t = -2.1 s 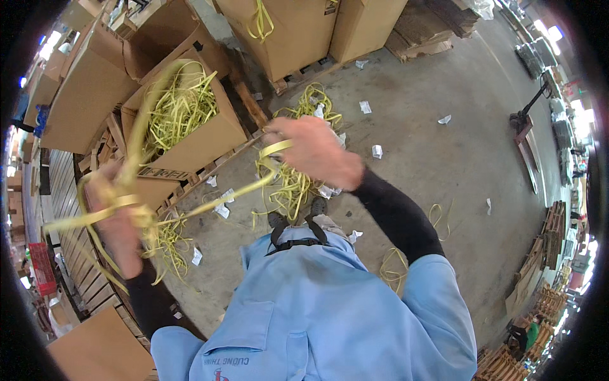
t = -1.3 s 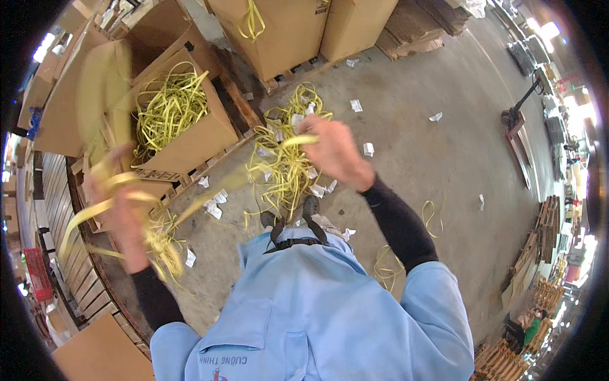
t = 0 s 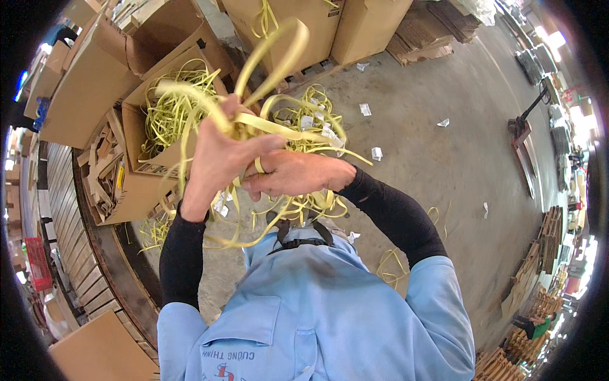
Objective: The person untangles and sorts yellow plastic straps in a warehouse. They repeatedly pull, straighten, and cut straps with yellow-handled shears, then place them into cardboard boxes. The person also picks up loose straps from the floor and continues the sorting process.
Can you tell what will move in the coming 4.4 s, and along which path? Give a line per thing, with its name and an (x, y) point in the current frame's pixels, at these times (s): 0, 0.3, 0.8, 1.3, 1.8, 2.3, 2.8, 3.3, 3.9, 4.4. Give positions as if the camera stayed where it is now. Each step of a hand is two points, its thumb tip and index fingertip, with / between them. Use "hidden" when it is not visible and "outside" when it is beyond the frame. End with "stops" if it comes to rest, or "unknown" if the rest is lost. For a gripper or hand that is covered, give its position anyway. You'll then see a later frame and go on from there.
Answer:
bunch of looped yellow plastic strap: (243, 119) (256, 135) (219, 132) (116, 141) (122, 119) (66, 176) (76, 204) (136, 137) (109, 168) (106, 246)
left hand: (270, 140)/(251, 116) (274, 147)/(257, 128) (236, 132)/(226, 128) (95, 116)/(90, 117) (101, 107)/(95, 109) (30, 193)/(22, 197) (50, 257)/(46, 259) (117, 138)/(102, 123) (63, 179)/(63, 171) (64, 278)/(63, 272)
right hand: (250, 187)/(258, 196) (257, 193)/(272, 192) (262, 169)/(263, 159) (287, 180)/(281, 175) (217, 139)/(221, 104) (336, 12)/(329, 12) (469, 42)/(466, 48) (274, 65)/(279, 58) (346, 45)/(349, 46) (434, 65)/(431, 68)

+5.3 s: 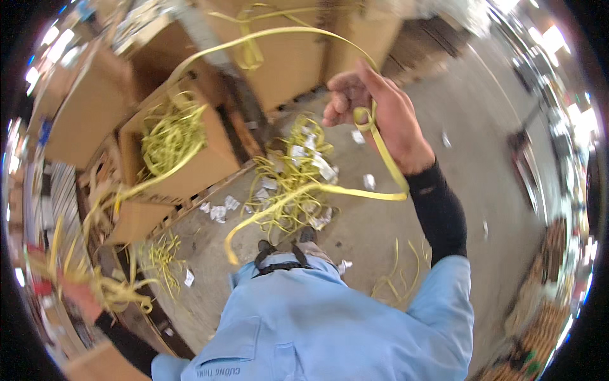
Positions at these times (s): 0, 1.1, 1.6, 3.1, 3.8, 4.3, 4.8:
bunch of looped yellow plastic strap: (100, 267) (63, 118) (171, 138) hidden hidden hidden hidden
long knotted yellow plastic strap: hidden hidden hidden hidden hidden (248, 224) (273, 185)
left hand: (78, 254)/(70, 251) (72, 108)/(70, 101) (175, 178)/(167, 173) (171, 161)/(170, 155) (186, 175)/(176, 173) (252, 228)/(255, 225) (273, 234)/(278, 220)
right hand: (365, 65)/(332, 88) (46, 73)/(47, 80) (221, 147)/(224, 150) (241, 180)/(244, 179) (313, 207)/(317, 200) (235, 242)/(244, 232) (278, 247)/(281, 246)

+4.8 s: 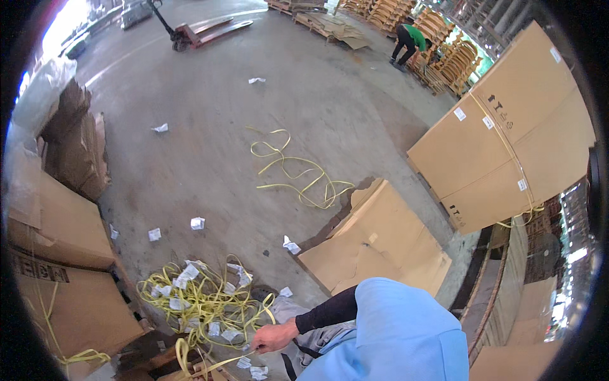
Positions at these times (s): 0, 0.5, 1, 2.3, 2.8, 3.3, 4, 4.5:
long knotted yellow plastic strap: (195, 364) outside outside outside hidden hidden outside outside
left hand: (246, 360)/(232, 353) outside outside unknown
right hand: (259, 354)/(259, 349) outside outside (164, 188)/(165, 196) unknown

